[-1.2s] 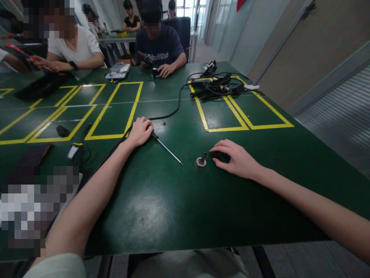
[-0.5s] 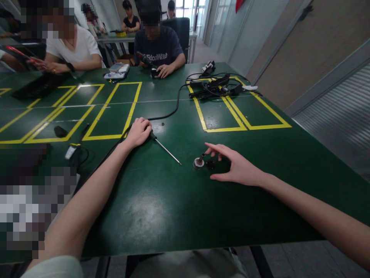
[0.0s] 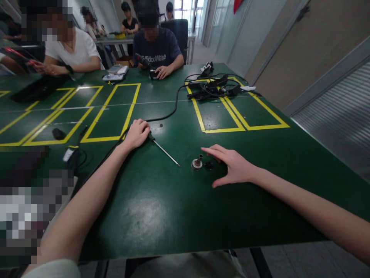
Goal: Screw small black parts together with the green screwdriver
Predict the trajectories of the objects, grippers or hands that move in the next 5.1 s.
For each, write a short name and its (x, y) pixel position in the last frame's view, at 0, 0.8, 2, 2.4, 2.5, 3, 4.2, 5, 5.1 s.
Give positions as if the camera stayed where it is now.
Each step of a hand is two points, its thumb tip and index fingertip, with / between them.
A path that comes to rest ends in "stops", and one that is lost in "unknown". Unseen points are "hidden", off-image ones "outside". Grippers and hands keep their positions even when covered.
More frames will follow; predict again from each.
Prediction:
green-handled screwdriver: (154, 141) (154, 141) (154, 141) (154, 141) (154, 141) (154, 141) (154, 141) (144, 142) (145, 137)
small black plastic bracket: (209, 166) (242, 136) (269, 119) (274, 104) (272, 106) (264, 112) (257, 117) (181, 159) (181, 158)
round metal base with black post: (197, 164) (236, 134) (255, 119) (255, 119) (255, 119) (255, 119) hidden (175, 162) (175, 162)
left hand: (148, 128)/(148, 132) (149, 128)/(149, 132) (149, 128)/(148, 132) (149, 128)/(149, 132) (149, 128)/(149, 132) (149, 128)/(149, 132) (154, 128)/(144, 129) (148, 129)/(145, 125) (148, 125)/(146, 125)
right hand: (211, 188)/(199, 150) (227, 138)/(232, 138) (262, 124)/(264, 119) (263, 108)/(265, 101) (262, 110)/(264, 103) (256, 118)/(257, 110) (247, 123)/(251, 120) (177, 169)/(174, 161) (176, 171)/(172, 160)

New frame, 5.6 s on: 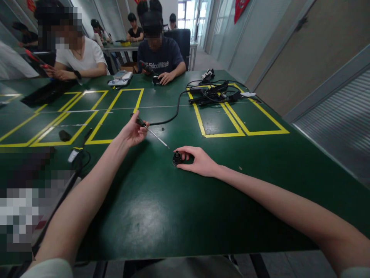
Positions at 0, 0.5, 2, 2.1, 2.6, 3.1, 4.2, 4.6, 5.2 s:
green-handled screwdriver: (145, 127) (137, 122) (131, 128) (136, 124) (166, 113) (145, 105) (154, 106) (152, 105) (162, 111)
left hand: (139, 113)/(144, 119) (132, 117)/(138, 119) (147, 133)/(141, 130) (153, 130)/(145, 126) (180, 126)/(175, 122) (163, 118)/(158, 112) (175, 122)/(169, 117) (173, 119)/(166, 116) (177, 127)/(173, 124)
right hand: (177, 167)/(173, 155) (174, 166)/(173, 159) (175, 163)/(175, 161) (174, 163)/(175, 161) (174, 165)/(175, 162) (174, 164)/(177, 162) stops

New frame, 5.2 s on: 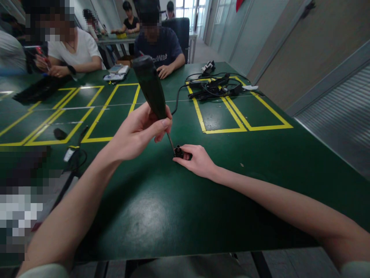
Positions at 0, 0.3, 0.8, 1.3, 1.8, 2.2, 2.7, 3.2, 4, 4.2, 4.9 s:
green-handled screwdriver: (158, 107) (161, 105) (159, 105) (151, 107) (153, 105) (160, 105) (153, 104) (150, 106) (151, 106) (149, 105) (151, 103)
left hand: (175, 123)/(171, 120) (178, 123)/(173, 120) (176, 119)/(171, 121) (175, 112)/(166, 118) (174, 123)/(166, 111) (179, 126)/(143, 37) (162, 97)/(144, 50) (146, 85)/(142, 52) (152, 94)/(137, 55) (148, 103)/(138, 49) (149, 101)/(133, 45)

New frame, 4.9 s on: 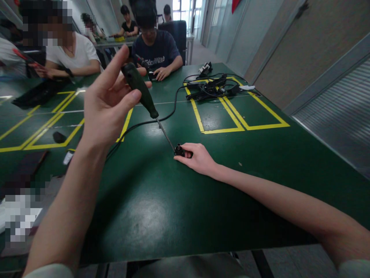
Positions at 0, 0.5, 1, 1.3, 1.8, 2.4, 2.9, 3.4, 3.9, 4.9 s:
green-handled screwdriver: (149, 105) (147, 107) (147, 107) (149, 107) (158, 114) (142, 102) (137, 101) (145, 105) (153, 110) (155, 114)
left hand: (147, 103)/(130, 50) (144, 105)/(137, 57) (150, 95)/(133, 57) (143, 96)/(132, 52) (163, 113)/(158, 76) (142, 101)/(120, 48) (134, 98)/(113, 47) (144, 119)/(121, 53) (154, 125)/(136, 60) (163, 114)/(150, 56)
right hand: (174, 158)/(181, 159) (174, 158)/(181, 159) (174, 157)/(181, 160) (174, 158)/(179, 159) (174, 157)/(180, 159) (179, 161)/(179, 161) stops

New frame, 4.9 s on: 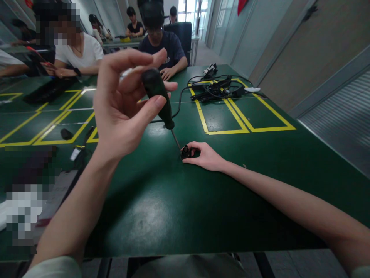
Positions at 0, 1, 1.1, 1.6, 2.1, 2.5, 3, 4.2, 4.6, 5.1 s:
green-handled screwdriver: (165, 113) (166, 107) (165, 108) (161, 108) (162, 109) (162, 111) (163, 107) (159, 110) (154, 112) (160, 111)
left hand: (173, 113)/(165, 56) (169, 111)/(163, 59) (168, 106)/(155, 61) (165, 100)/(147, 61) (165, 101)/(153, 58) (167, 101)/(155, 61) (163, 104)/(159, 58) (165, 98)/(146, 69) (161, 94)/(137, 67) (167, 99)/(156, 57)

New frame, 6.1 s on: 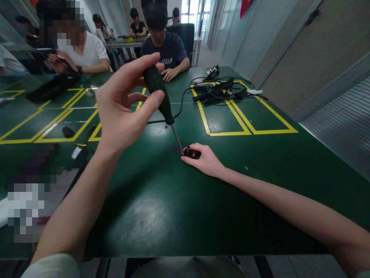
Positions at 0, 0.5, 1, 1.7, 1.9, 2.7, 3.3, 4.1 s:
green-handled screwdriver: (165, 110) (159, 105) (157, 104) (156, 105) (158, 106) (165, 107) stops
left hand: (163, 100)/(159, 54) (157, 102)/(143, 49) (151, 93)/(142, 55) (153, 98)/(140, 58) (157, 103)/(143, 59) (162, 108)/(157, 65) (171, 98)/(153, 69) (162, 95)/(147, 69)
right hand: (180, 158)/(182, 156) (186, 164)/(183, 163) (188, 160)/(186, 153) (189, 157)/(184, 150) (187, 157)/(183, 151) stops

